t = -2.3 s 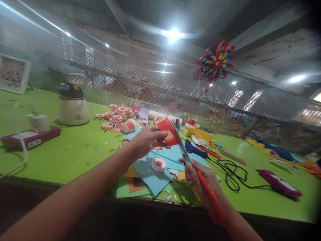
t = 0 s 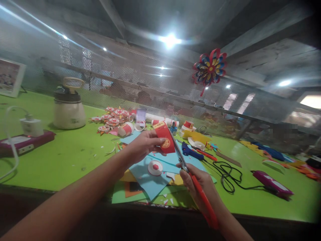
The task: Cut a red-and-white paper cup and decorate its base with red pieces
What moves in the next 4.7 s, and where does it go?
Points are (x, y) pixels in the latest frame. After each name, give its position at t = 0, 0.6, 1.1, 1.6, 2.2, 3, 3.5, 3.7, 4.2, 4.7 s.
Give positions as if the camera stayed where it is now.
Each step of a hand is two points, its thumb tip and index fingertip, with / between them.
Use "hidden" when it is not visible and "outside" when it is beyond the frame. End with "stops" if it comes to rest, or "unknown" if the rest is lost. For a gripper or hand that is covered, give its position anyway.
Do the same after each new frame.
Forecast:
red and yellow handled scissors: (187, 170) (187, 170) (191, 171) (197, 178) (193, 178) (190, 178) stops
red paper cup wall piece with gold print: (165, 138) (165, 139) (165, 141) (160, 131) stops
left hand: (168, 141)/(170, 142) (169, 143)/(171, 143) (167, 143)/(169, 144) (163, 133)/(164, 134) stops
right hand: (179, 170)/(176, 169) (179, 170)/(175, 169) (189, 169)/(180, 177) (194, 178)/(183, 176) (187, 179)/(180, 176) (180, 178)/(179, 170) (180, 177)/(179, 172) (180, 178)/(178, 171) stops

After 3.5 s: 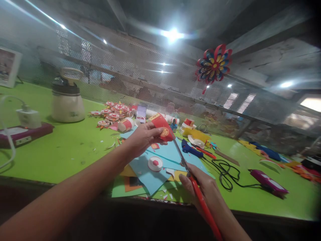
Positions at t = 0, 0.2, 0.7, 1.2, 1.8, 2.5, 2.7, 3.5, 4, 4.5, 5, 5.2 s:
red and yellow handled scissors: (190, 175) (190, 175) (189, 175) (190, 175) (189, 174) (189, 174) (189, 173) (189, 172) (187, 172) stops
red paper cup wall piece with gold print: (162, 128) (162, 128) (161, 128) (161, 128) (161, 128) (161, 128) (163, 129) (165, 133) stops
left hand: (167, 129)/(167, 131) (167, 130)/(167, 130) (166, 129)/(167, 130) (167, 129)/(168, 130) (166, 129)/(167, 130) (167, 130)/(166, 132) (168, 132)/(167, 134) (170, 136)/(172, 138) stops

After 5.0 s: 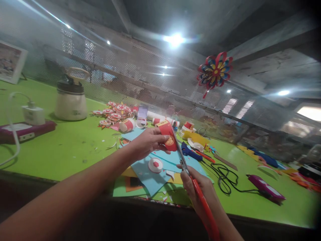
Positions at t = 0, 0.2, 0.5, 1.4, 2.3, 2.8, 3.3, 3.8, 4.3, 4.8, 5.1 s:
red and yellow handled scissors: (188, 172) (187, 172) (187, 172) (187, 173) (194, 177) (208, 190) (219, 199) (216, 194) (213, 193) (212, 192) (211, 191)
red paper cup wall piece with gold print: (168, 136) (168, 136) (168, 136) (168, 139) (165, 136) (168, 140) (168, 145) (170, 154) stops
left hand: (173, 138)/(174, 140) (173, 139)/(174, 140) (172, 138)/(173, 140) (173, 143)/(175, 144) (170, 136)/(171, 136) (168, 143)/(173, 144) (169, 148)/(173, 148) (169, 156)/(173, 157) (166, 160)/(170, 167) (167, 159)/(171, 165) (166, 159)/(170, 164)
right hand: (181, 171)/(175, 168) (181, 170)/(175, 169) (180, 170)/(175, 170) (180, 172)/(177, 170) (190, 176)/(180, 179) (208, 186)/(196, 193) (219, 194)/(203, 197) (220, 193)/(200, 200) (214, 192)/(205, 203) (207, 194)/(210, 208) (207, 192)/(212, 209)

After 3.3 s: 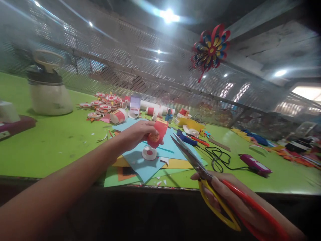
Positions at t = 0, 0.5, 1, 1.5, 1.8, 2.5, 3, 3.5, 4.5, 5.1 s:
red and yellow handled scissors: (208, 179) (205, 175) (203, 175) (203, 174) (201, 173) (195, 166) stops
red paper cup wall piece with gold print: (158, 133) (160, 141) (160, 144) (160, 143) (160, 143) (158, 137) stops
left hand: (159, 135)/(163, 134) (159, 143)/(164, 144) (157, 147)/(161, 154) (157, 147)/(162, 152) (156, 146)/(160, 151) (163, 142)/(163, 144) (165, 142)/(166, 143) stops
right hand: (208, 175)/(193, 179) (209, 174)/(191, 182) (204, 174)/(196, 184) (198, 176)/(200, 188) (197, 174)/(202, 188) (189, 166)/(199, 180) (189, 165)/(197, 180) (188, 167)/(191, 178) (191, 164)/(193, 179) (193, 163)/(186, 174)

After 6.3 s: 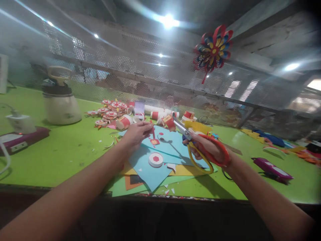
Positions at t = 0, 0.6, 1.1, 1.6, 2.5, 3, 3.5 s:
red and yellow handled scissors: (193, 139) (204, 150) (205, 165) (219, 168) (213, 170) (210, 165) (206, 160)
red paper cup wall piece with gold print: (151, 130) (161, 134) (167, 134) (172, 135) hidden hidden hidden
left hand: (154, 125)/(152, 126) (160, 129)/(160, 128) (169, 141)/(167, 144) (170, 140)/(169, 145) unknown
right hand: (188, 134)/(184, 146) (204, 143)/(198, 156) (197, 170)/(193, 164) (213, 170)/(210, 175) (209, 173)/(204, 172) (205, 166)/(202, 170) (202, 159)/(200, 170)

